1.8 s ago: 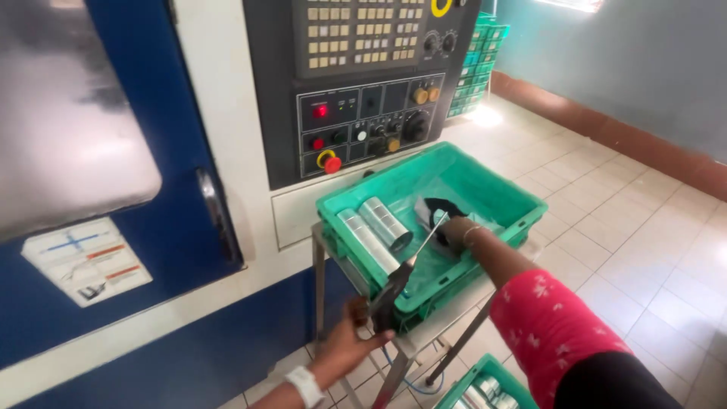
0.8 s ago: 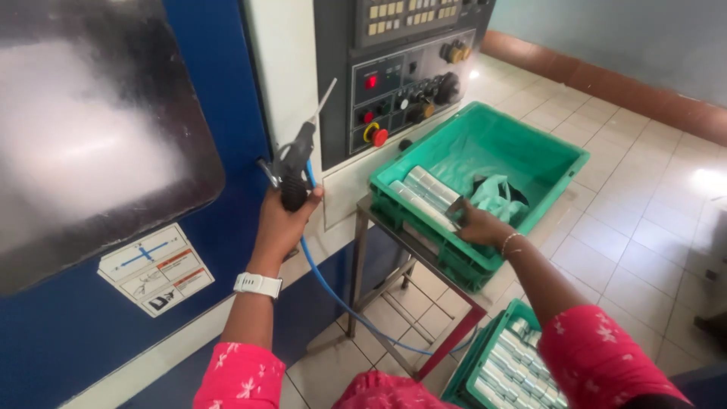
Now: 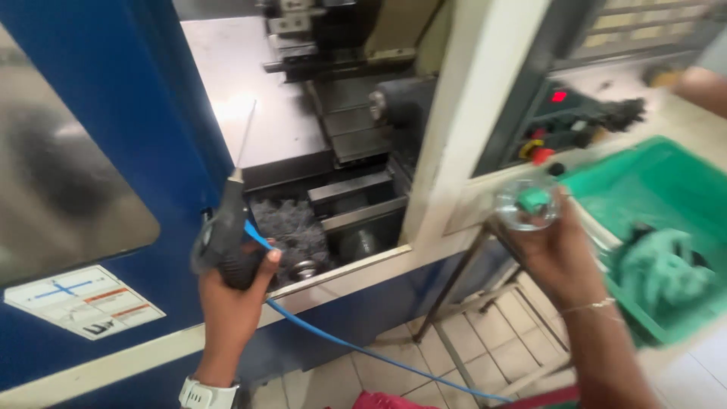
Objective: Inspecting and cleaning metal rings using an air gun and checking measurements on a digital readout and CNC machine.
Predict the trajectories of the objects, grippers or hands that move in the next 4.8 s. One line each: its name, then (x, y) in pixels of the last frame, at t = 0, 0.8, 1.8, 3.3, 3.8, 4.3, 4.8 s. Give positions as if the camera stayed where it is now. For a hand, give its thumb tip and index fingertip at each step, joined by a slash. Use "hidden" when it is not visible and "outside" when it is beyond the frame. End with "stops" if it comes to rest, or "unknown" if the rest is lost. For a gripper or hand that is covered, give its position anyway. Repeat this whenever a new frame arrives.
black air gun with blue hose: (228, 231) (108, 292) (252, 218) (275, 161) (284, 176) (151, 196) (96, 204)
blue sliding machine door with window: (91, 193) (17, 224) outside stops
shiny metal ring: (527, 203) (362, 141) (239, 124) (358, 205) (283, 147) (249, 140) (237, 149)
left hand: (280, 253)/(269, 250) (177, 284)/(164, 290) (271, 227)/(241, 224) (273, 171)/(268, 168) (292, 190)/(279, 191) (193, 212)/(158, 191) (155, 212)/(128, 200)
right hand: (565, 194)/(537, 199) (379, 107)/(363, 124) (235, 91)/(232, 118) (366, 185)/(356, 198) (284, 127)/(280, 140) (248, 120)/(247, 133) (237, 131)/(239, 138)

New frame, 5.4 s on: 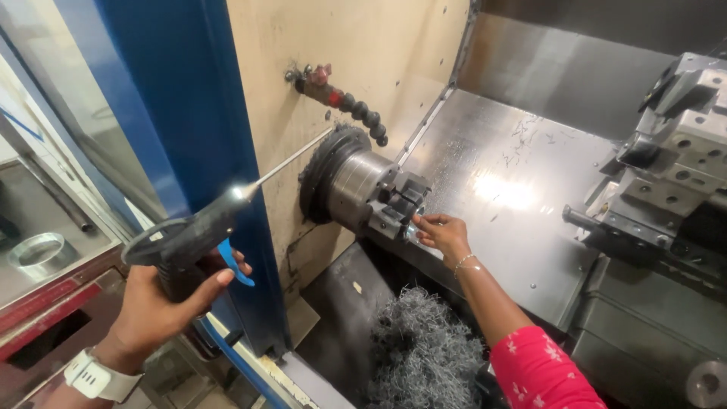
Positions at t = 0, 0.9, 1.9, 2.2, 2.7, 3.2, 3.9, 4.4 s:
black air gun with blue hose: (193, 239) (272, 283) (255, 404) (272, 382) outside outside outside outside
blue sliding machine door with window: (131, 148) (120, 142) (167, 305) (280, 248) outside stops
left hand: (228, 279)/(228, 246) (289, 338)/(294, 289) outside/(276, 387) outside outside outside outside outside
right hand: (415, 218)/(419, 222) (434, 229)/(425, 228) outside outside outside outside outside outside

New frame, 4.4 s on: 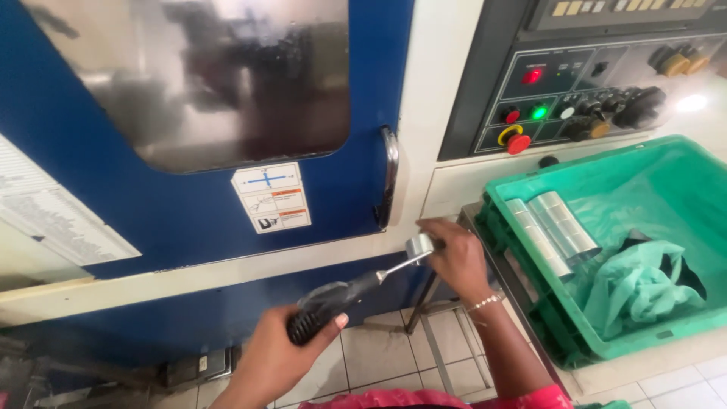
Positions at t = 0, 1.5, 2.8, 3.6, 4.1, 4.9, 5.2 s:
black air gun with blue hose: (329, 302) (332, 291) (288, 296) (601, 291) hidden hidden hidden
shiny machined metal ring: (420, 247) (459, 244) (430, 275) (507, 383) (395, 341) outside outside
left hand: (339, 323)/(308, 327) (343, 302)/(330, 295) (304, 314)/(289, 302) (603, 323)/(604, 275) (384, 369)/(386, 334) outside outside
right hand: (428, 254)/(417, 228) (453, 206)/(443, 216) (421, 259)/(427, 255) (528, 356)/(508, 350) (392, 312)/(361, 321) outside outside

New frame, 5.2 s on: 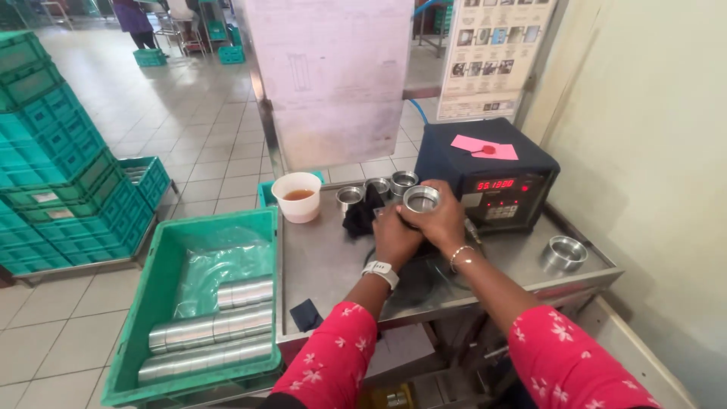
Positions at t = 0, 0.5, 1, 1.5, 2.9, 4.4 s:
shiny machined metal ring: (421, 201) (424, 208) (419, 211) (424, 211) (420, 216) hidden
left hand: (427, 221)/(411, 206) (439, 231)/(414, 202) (437, 233)/(409, 203) (443, 233)/(412, 205) (444, 233)/(414, 193) unknown
right hand: (400, 209)/(427, 188) (410, 223)/(410, 196) (442, 202)/(445, 207) (446, 202)/(446, 206) outside unknown

